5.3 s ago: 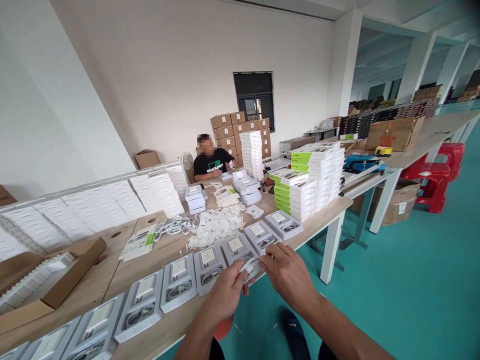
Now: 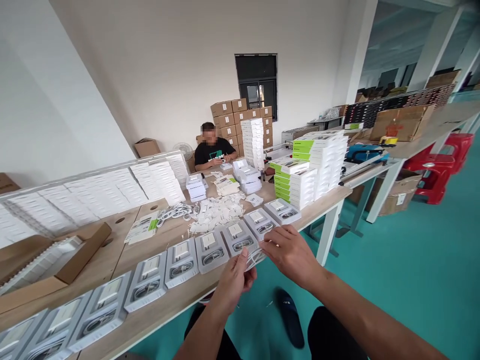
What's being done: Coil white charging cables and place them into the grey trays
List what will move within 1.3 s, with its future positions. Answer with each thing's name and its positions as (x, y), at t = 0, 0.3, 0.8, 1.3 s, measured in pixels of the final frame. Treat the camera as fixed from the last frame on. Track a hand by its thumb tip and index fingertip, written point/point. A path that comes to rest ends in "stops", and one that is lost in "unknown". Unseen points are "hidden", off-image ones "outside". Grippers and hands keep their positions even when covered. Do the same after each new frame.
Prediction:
left hand: (246, 249)/(253, 272) (247, 251)/(248, 271) (246, 253)/(250, 269) (249, 259)/(249, 247)
right hand: (266, 245)/(263, 248) (267, 255)/(267, 264) (256, 257)/(255, 268) (264, 258)/(255, 249)

